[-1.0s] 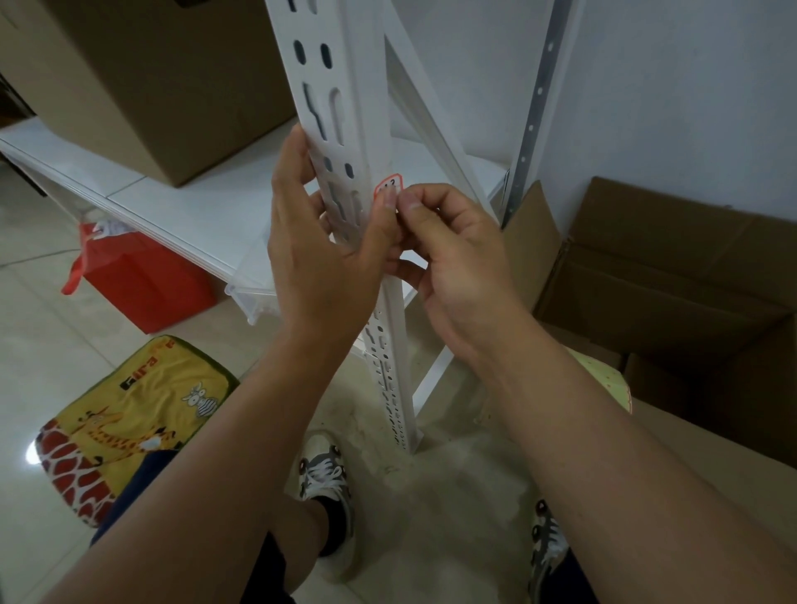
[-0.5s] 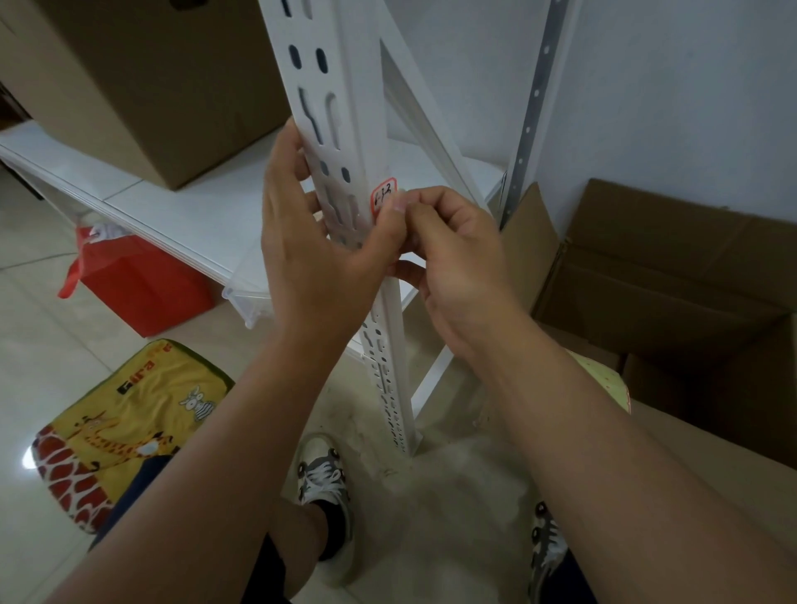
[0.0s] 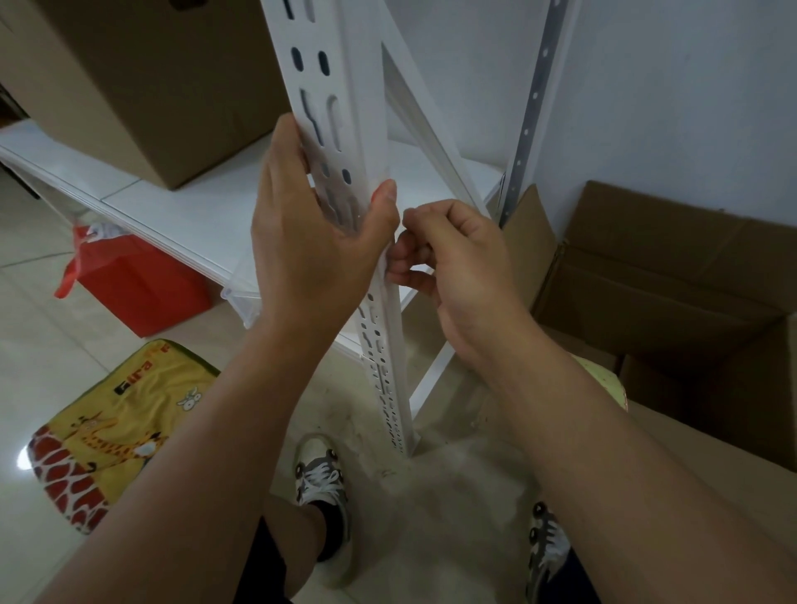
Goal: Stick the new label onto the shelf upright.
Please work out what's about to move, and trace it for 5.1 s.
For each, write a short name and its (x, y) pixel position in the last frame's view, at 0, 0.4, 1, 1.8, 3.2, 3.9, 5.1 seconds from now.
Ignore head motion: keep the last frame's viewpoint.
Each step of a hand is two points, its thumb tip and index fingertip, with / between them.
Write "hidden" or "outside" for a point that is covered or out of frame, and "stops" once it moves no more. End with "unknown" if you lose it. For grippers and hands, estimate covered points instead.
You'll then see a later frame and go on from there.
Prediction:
left hand: (389, 169)/(301, 132) (398, 171)/(307, 126) (377, 190)/(326, 124) (405, 173)/(323, 131) (402, 183)/(332, 148) (399, 177)/(335, 143) (395, 173)/(335, 150)
right hand: (408, 215)/(400, 230) (420, 208)/(413, 197) (383, 238)/(385, 173) (436, 230)/(409, 211) (406, 268)/(390, 248) (404, 264)/(386, 253) (410, 225)/(385, 240)

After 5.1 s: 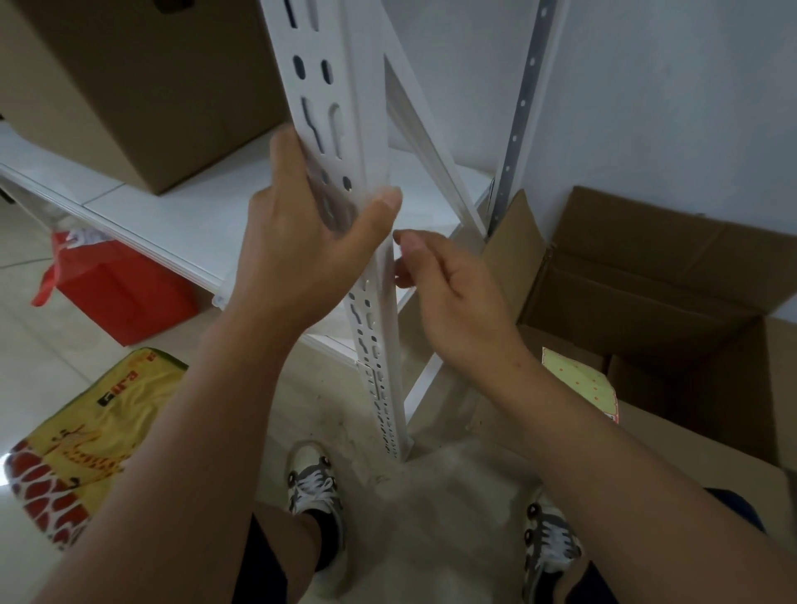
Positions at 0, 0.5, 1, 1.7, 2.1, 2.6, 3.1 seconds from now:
left hand: (395, 181)/(335, 157) (357, 203)/(337, 174) (391, 190)/(339, 146) (392, 201)/(334, 139) (364, 194)/(346, 137) (306, 170)/(332, 115) (518, 237)/(488, 291)
right hand: (409, 232)/(383, 247) (383, 195)/(363, 232) (389, 180)/(373, 231) (384, 180)/(342, 207) (393, 197)/(358, 229) (346, 186)/(364, 241) (517, 230)/(505, 280)

